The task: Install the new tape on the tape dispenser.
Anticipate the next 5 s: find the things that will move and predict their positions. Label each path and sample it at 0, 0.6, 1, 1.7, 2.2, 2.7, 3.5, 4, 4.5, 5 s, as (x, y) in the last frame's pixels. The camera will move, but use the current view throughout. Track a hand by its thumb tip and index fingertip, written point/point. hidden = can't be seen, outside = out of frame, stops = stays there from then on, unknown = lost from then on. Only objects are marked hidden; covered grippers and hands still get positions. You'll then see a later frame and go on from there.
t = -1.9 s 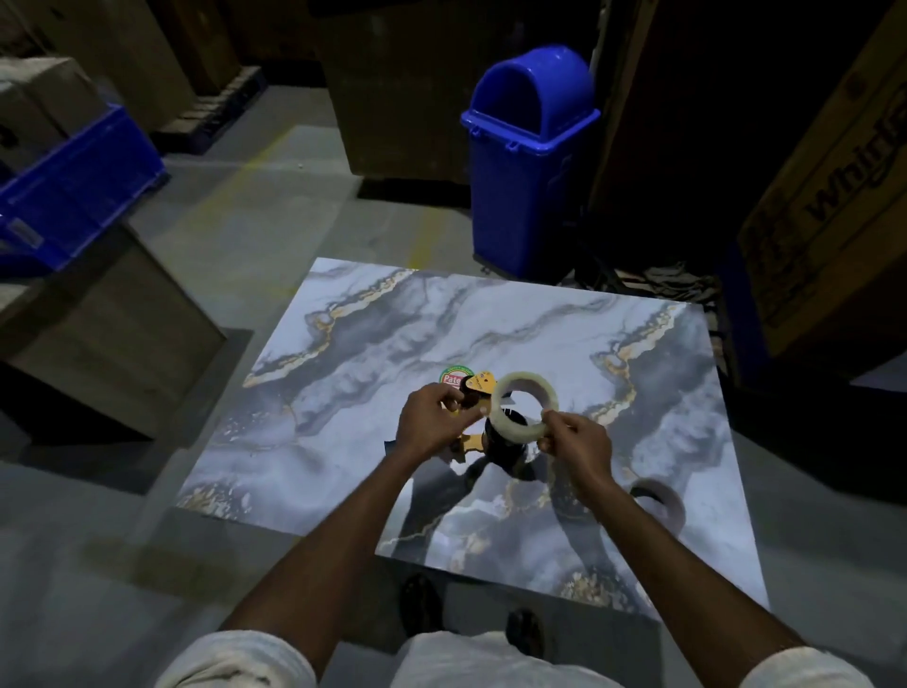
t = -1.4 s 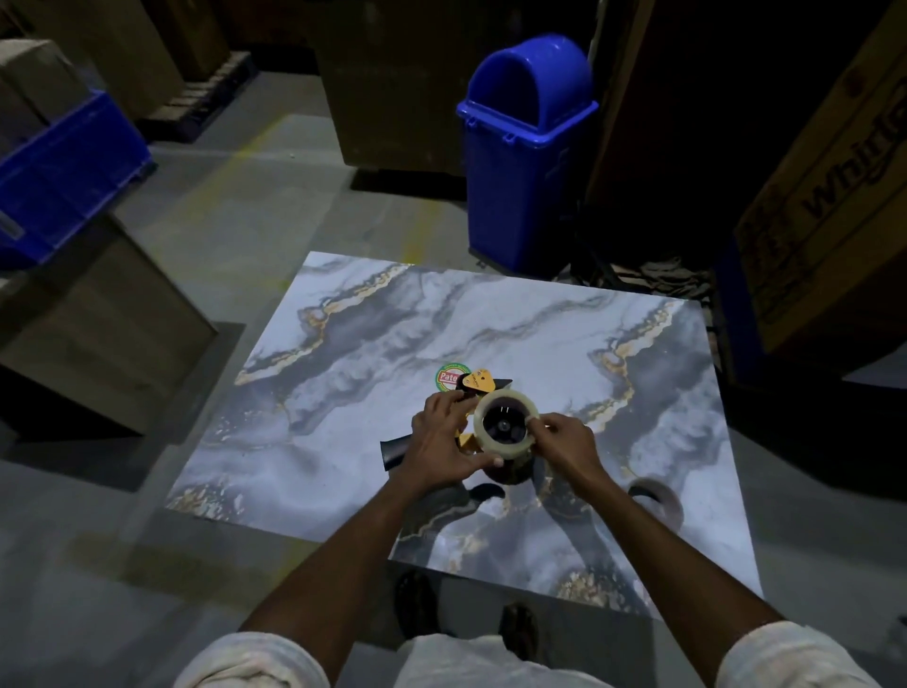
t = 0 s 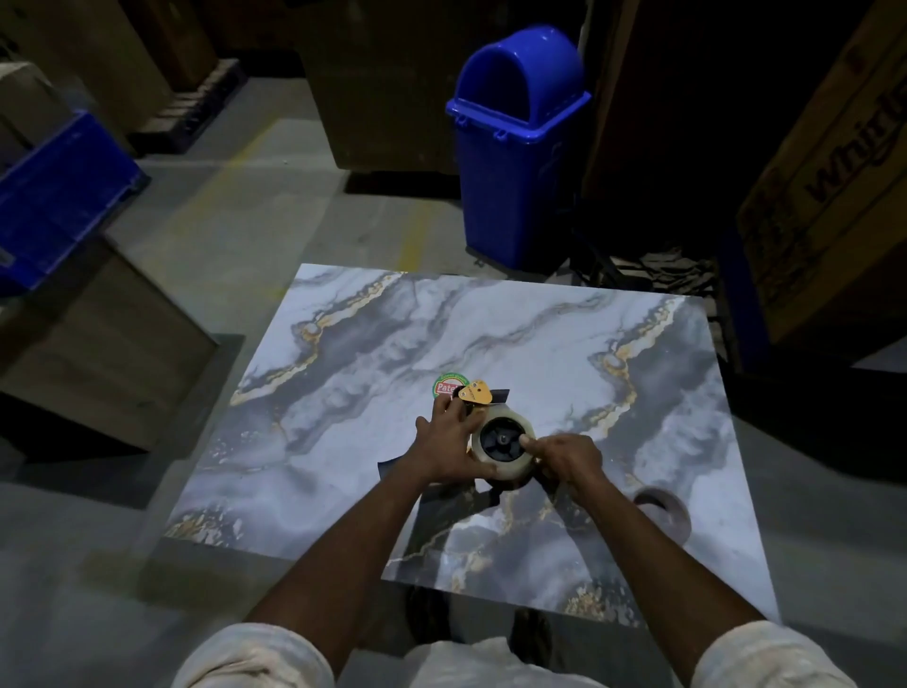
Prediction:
yellow and black tape dispenser: (473, 423) (458, 434) (457, 431) (451, 428) (465, 433) (466, 441) (459, 439) (465, 433) (466, 437) (467, 443)
left hand: (501, 471)/(491, 413) (451, 468)/(452, 416) (446, 461)/(452, 413) (453, 445)/(453, 407) (471, 444)/(470, 422) (473, 436)/(476, 426) (435, 399)/(431, 422) (473, 423)/(470, 420) (474, 423)/(498, 409) (470, 429)/(469, 425)
right hand: (522, 436)/(536, 465) (518, 441)/(548, 445) (467, 447)/(520, 428) (476, 471)/(500, 395) (474, 467)/(495, 394) (494, 477)/(497, 393) (489, 409)/(478, 401) (481, 437)/(515, 394) (482, 464)/(525, 397) (485, 469)/(528, 395)

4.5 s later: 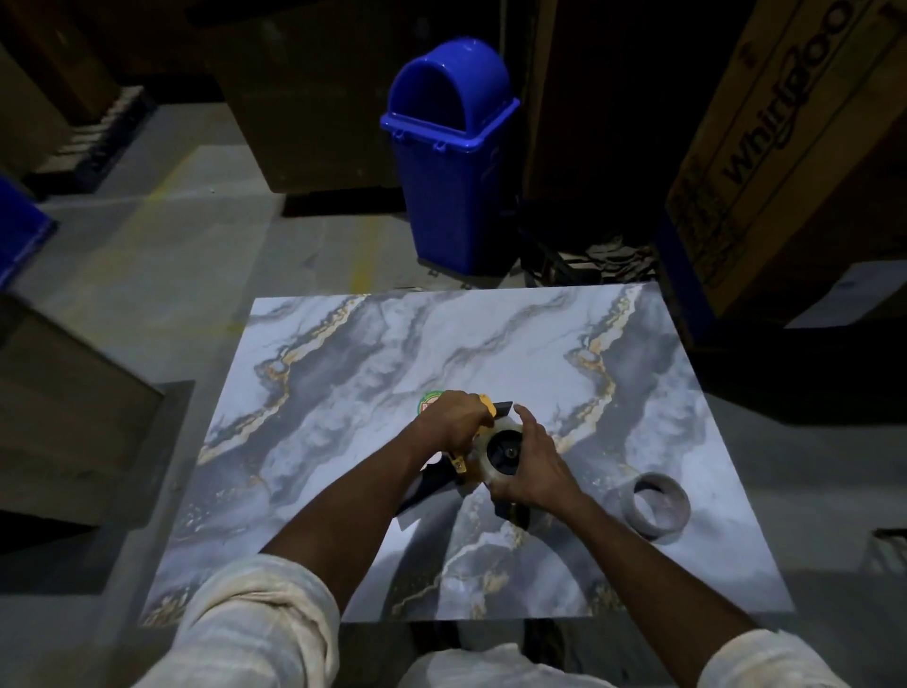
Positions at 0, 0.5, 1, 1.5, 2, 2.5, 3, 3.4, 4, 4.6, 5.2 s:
clear tape roll: (502, 451) (505, 452) (512, 456) (519, 479) (523, 482) (527, 476) (523, 463) (520, 462) (519, 465) (501, 429) (456, 413)
yellow and black tape dispenser: (465, 457) (468, 462) (475, 471) (469, 473) (470, 470) (473, 462) (471, 455) (466, 454) (470, 451) (468, 427) (452, 425)
left hand: (468, 439)/(489, 422) (465, 446)/(463, 443) (469, 449)/(469, 450) (464, 450)/(467, 446) (468, 444)/(471, 442) (449, 422)/(450, 422) (426, 414)/(431, 417) (435, 409)/(442, 413) (472, 447)/(432, 471) (466, 457)/(458, 448) (473, 451)/(470, 455)
right hand: (485, 481)/(516, 406) (489, 486)/(518, 403) (496, 492)/(521, 407) (489, 494)/(469, 421) (491, 497)/(469, 413) (491, 487)/(477, 400) (474, 417)/(477, 376) (461, 415)/(477, 417) (453, 405)/(481, 399) (469, 364)/(469, 382) (460, 380)/(454, 376)

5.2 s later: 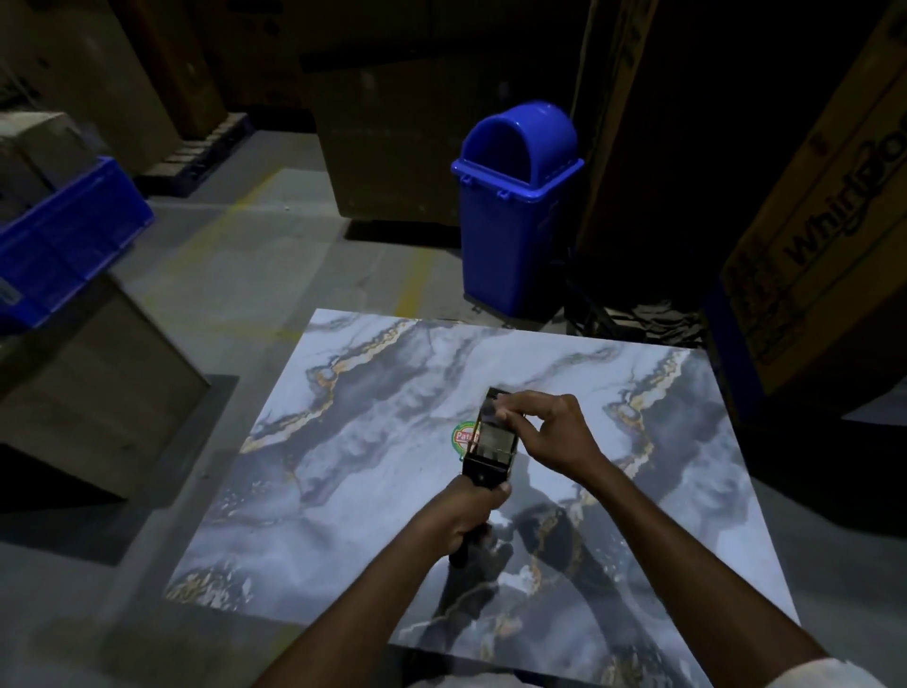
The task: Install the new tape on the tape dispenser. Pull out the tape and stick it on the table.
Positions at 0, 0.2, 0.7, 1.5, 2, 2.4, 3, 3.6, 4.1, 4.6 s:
clear tape roll: (495, 444) (489, 447) (482, 438) (488, 438) (482, 440) (475, 420) (475, 426) (484, 438) (486, 435) (478, 405)
yellow and black tape dispenser: (489, 455) (483, 460) (476, 455) (483, 449) (477, 450) (470, 435) (471, 440) (479, 449) (481, 446) (474, 419)
left hand: (506, 485)/(503, 488) (500, 487)/(497, 492) (494, 483)/(484, 493) (493, 483)/(486, 489) (491, 482)/(484, 490) (484, 461)/(479, 475) (490, 466)/(478, 486) (494, 478)/(483, 494) (496, 477)/(487, 491) (493, 446)/(488, 459)
right hand: (505, 412)/(500, 407) (496, 425)/(495, 419) (499, 407)/(497, 402) (522, 344)/(527, 364) (520, 337)/(527, 364) (490, 366)/(492, 370) (499, 351)/(496, 354) (512, 341)/(515, 359) (507, 371)/(512, 375) (514, 371)/(517, 374)

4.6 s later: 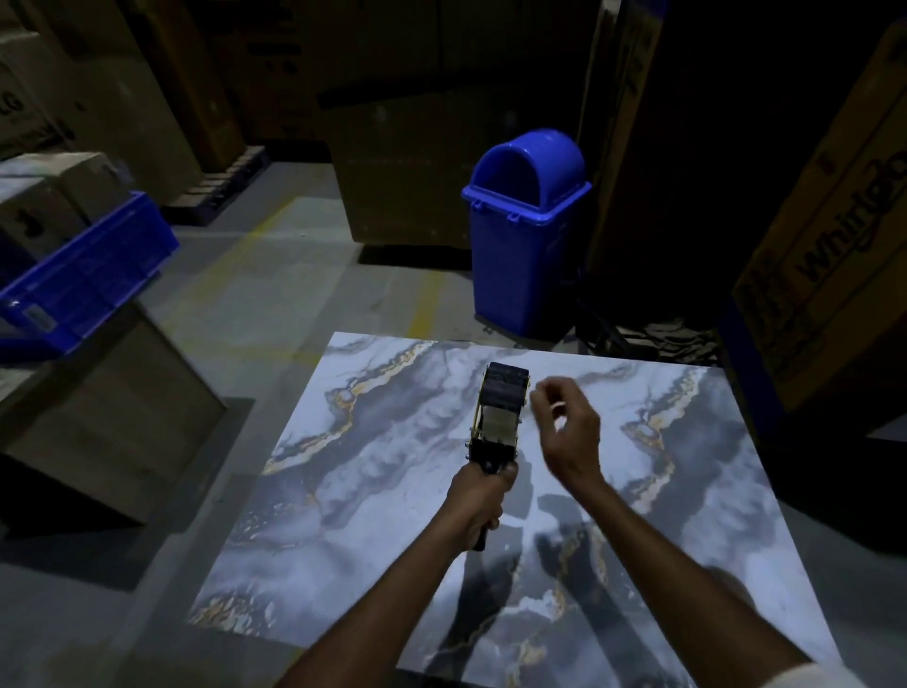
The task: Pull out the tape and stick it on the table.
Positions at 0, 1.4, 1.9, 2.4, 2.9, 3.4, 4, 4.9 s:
clear tape roll: (497, 426) (534, 434) (607, 485) (676, 571) (645, 638) (653, 668) outside outside
yellow and black tape dispenser: (495, 440) (502, 450) (565, 517) (642, 631) outside outside outside outside
left hand: (514, 467)/(509, 480) (531, 451)/(532, 500) (576, 528)/(567, 589) (531, 603)/(554, 671) (583, 583)/(556, 591) (582, 588)/(570, 598) (577, 627)/(575, 626) outside
right hand: (534, 392)/(537, 395) (531, 461)/(529, 518) (569, 531)/(536, 534) (643, 666)/(632, 680) outside outside outside outside

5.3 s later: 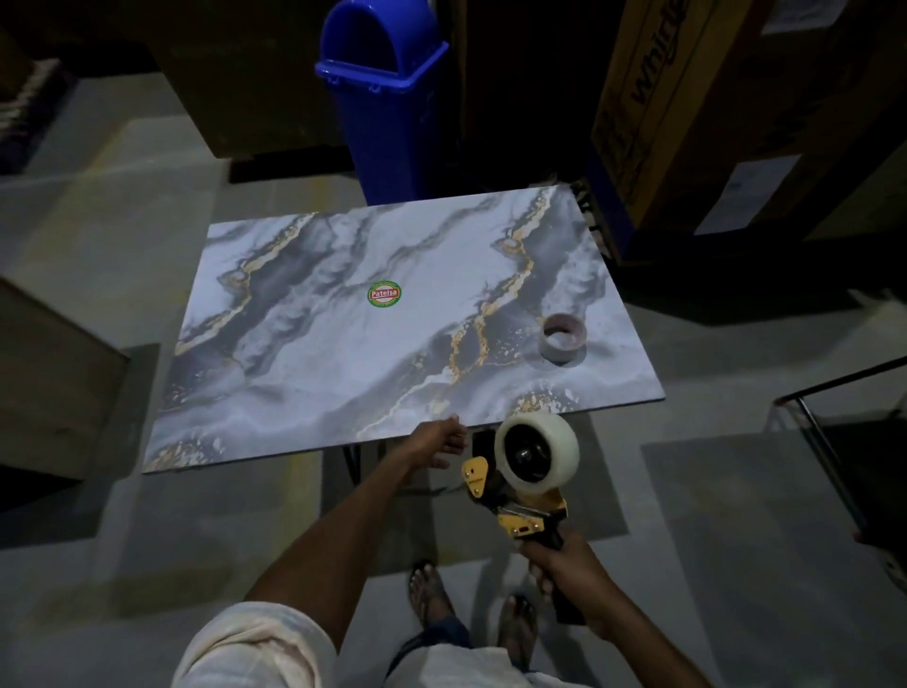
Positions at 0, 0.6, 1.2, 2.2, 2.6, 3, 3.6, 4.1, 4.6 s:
clear tape roll: (536, 452) (563, 447) hidden (547, 448) (535, 425) (509, 414) (497, 424) (492, 434) (485, 429)
yellow and black tape dispenser: (522, 512) (536, 472) hidden (530, 491) (517, 482) (505, 466) (498, 474) stops
left hand: (462, 414)/(466, 438) (472, 425)/(474, 413) (480, 399)/(479, 414) (470, 391)/(472, 384) (465, 393)/(472, 391) (459, 377)/(467, 376) (461, 406)/(461, 406) (449, 423)/(446, 418) (453, 420)/(447, 417)
right hand: (521, 548)/(528, 556) (530, 519)/(520, 507) unknown

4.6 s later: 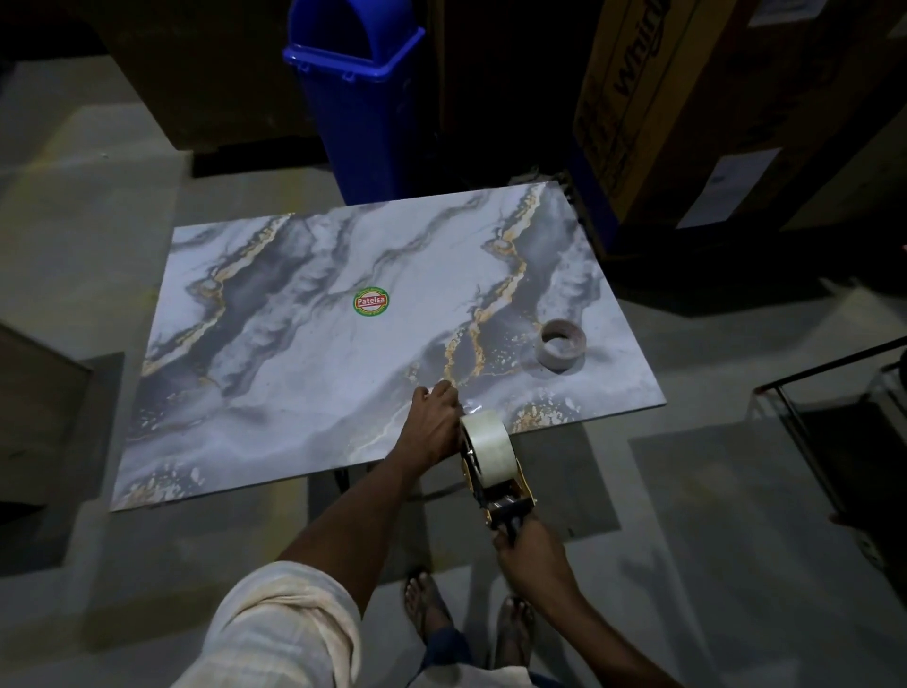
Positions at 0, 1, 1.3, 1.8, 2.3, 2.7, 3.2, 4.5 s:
clear tape roll: (488, 447) (481, 433) (481, 433) (474, 442) (489, 505) (526, 446) (472, 355) (430, 276)
yellow and black tape dispenser: (502, 499) (493, 482) (497, 483) (507, 476) (532, 513) (563, 491) (483, 410) (456, 310)
left hand: (452, 437)/(445, 433) (453, 412)/(445, 422) (458, 413)/(448, 423) (462, 426)/(450, 422) (470, 406)/(455, 414) (464, 412)/(459, 412) (454, 413)/(451, 411) (438, 355)/(436, 360)
right hand: (500, 535)/(507, 533) (494, 525)/(498, 532) (501, 522)/(502, 527) (527, 515)/(520, 505) (562, 555)/(556, 540) (577, 537)/(587, 528) (481, 443)/(488, 445) (460, 338)/(467, 337)

